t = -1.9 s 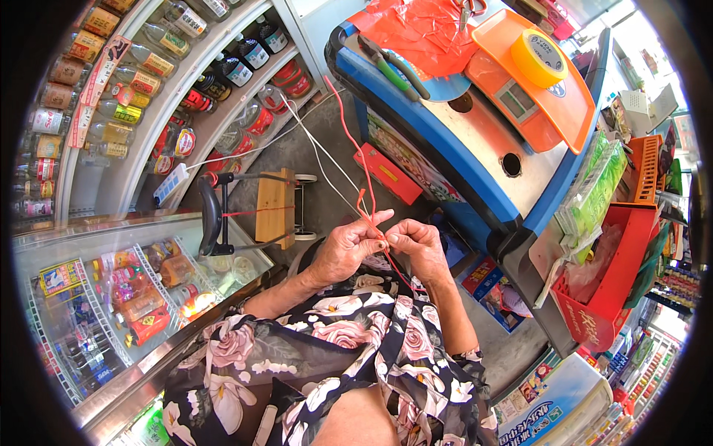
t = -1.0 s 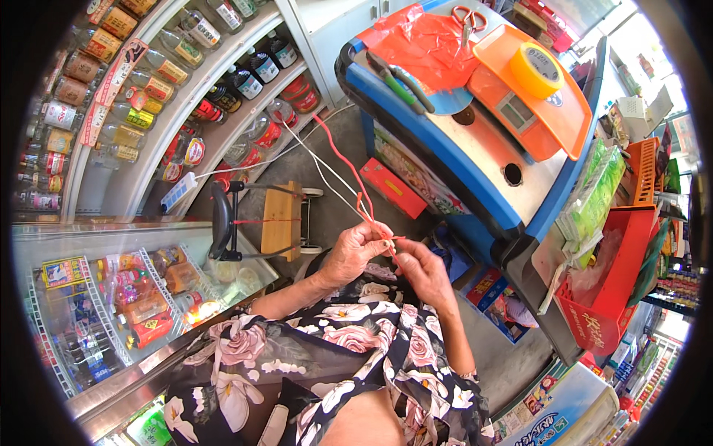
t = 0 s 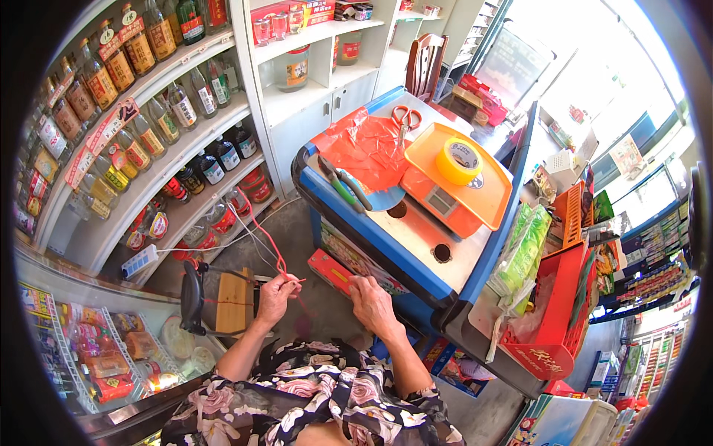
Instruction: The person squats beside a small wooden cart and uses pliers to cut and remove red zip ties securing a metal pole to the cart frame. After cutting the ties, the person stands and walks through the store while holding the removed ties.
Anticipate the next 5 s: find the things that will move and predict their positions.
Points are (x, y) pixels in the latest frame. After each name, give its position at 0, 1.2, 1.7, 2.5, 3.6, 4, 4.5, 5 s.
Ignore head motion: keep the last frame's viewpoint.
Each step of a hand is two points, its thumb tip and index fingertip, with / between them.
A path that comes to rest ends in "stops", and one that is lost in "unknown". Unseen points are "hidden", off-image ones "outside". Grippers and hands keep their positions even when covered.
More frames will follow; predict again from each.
bunch of red and white ties: (280, 265) (302, 267) (283, 240) (391, 325) (366, 350) (351, 349) (352, 367) (406, 422)
clear plastic wrapper strip: (495, 338) (495, 342) (489, 318) hidden (349, 351) (344, 357) (337, 364) (382, 418)
left hand: (294, 281)/(298, 283) (311, 288)/(315, 289) (283, 257)/(287, 259) (363, 336)/(369, 329) (357, 343)/(362, 341) (339, 348)/(343, 344) (338, 363)/(341, 360) (400, 418)/(402, 416)
right hand: (353, 289)/(354, 281) (488, 312)/(498, 311) (491, 312)/(493, 310) (361, 346)/(355, 343) (352, 358)/(350, 358) (346, 356)/(343, 356) (337, 372)/(336, 374) (376, 426)/(371, 425)

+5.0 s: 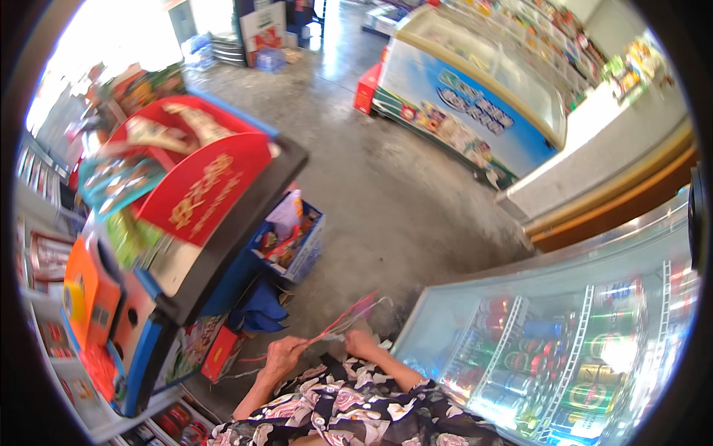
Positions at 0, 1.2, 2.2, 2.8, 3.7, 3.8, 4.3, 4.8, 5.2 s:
bunch of red and white ties: (315, 338) (397, 95) (278, 97) (337, 32) (370, 23) (382, 21) (435, 14) (457, 23) (480, 40)
clear plastic wrapper strip: (335, 337) hidden (355, 80) (368, 61) (384, 39) (388, 35) (405, 33) (431, 27) (457, 38)
left hand: (307, 348)/(306, 344) (380, 104)/(387, 97) (273, 98)/(272, 101) (329, 31)/(328, 33) (368, 21)/(366, 22) (380, 19)/(378, 20) (431, 13)/(431, 14) (456, 23)/(456, 24) (477, 38)/(476, 39)
right hand: (347, 342)/(349, 343) (413, 180)/(417, 178) (361, 79)/(363, 83) (363, 70)/(366, 76) (383, 38)/(382, 40) (386, 35)/(385, 36) (404, 33)/(403, 34) (429, 26)/(428, 27) (453, 36)/(453, 37)

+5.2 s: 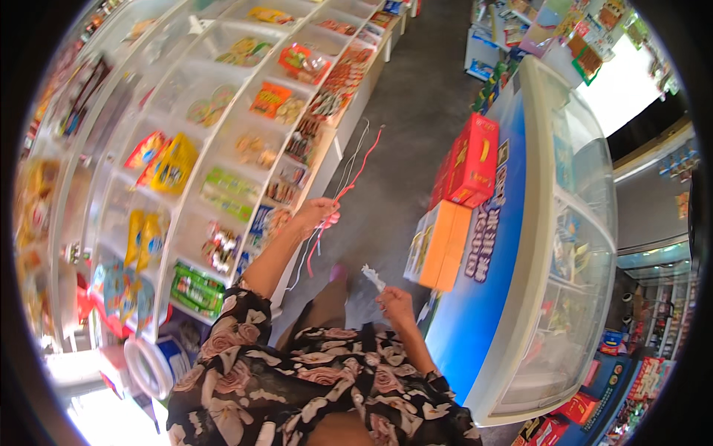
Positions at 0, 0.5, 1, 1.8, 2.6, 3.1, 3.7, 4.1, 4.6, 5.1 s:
bunch of red and white ties: (341, 194) (391, 110) (392, 61) (444, 6) outside outside outside outside outside outside
clear plastic wrapper strip: (374, 279) (383, 209) (443, 107) (462, 52) (443, 17) (456, 10) (468, 4) outside outside outside
left hand: (337, 207)/(338, 209) (381, 118)/(383, 120) (383, 63)/(386, 64) (438, 8)/(439, 9) outside outside outside outside outside outside
right hand: (382, 294)/(379, 291) (386, 215)/(383, 217) (442, 108)/(438, 108) (459, 51)/(458, 53) (452, 21)/(453, 23) (471, 34)/(474, 37) (468, 5)/(467, 5) outside outside outside

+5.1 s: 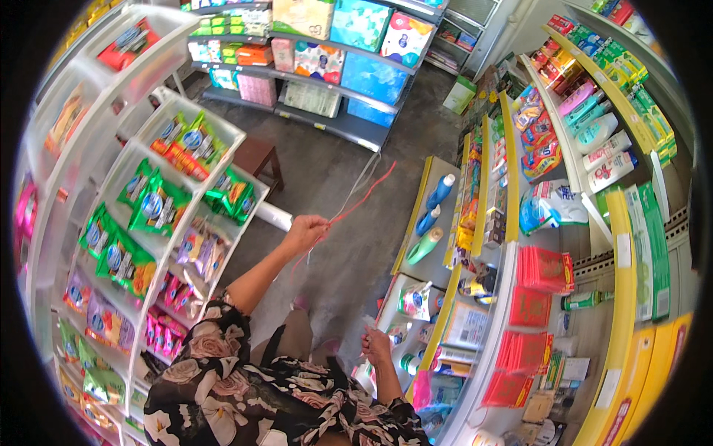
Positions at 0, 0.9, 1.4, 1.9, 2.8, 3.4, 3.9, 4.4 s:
bunch of red and white ties: (335, 219) (390, 174) (417, 123) (442, 99) (457, 77) (457, 69) (463, 54) (446, 43)
clear plastic wrapper strip: (370, 323) (381, 237) (422, 202) (440, 165) hidden (470, 110) (465, 89) (462, 73)
left hand: (326, 229)/(329, 229) (378, 178)/(377, 181) (410, 127)/(411, 129) (439, 101)/(438, 103) (458, 82)/(458, 82) (460, 72)/(461, 73) (465, 56)/(465, 57) (450, 46)/(450, 46)
right hand: (368, 328)/(366, 330) (385, 244)/(383, 245) (418, 203)/(417, 208) (436, 168)/(434, 170) (467, 153)/(465, 159) (469, 107)/(469, 113) (474, 95)/(475, 99) (463, 73)/(463, 77)

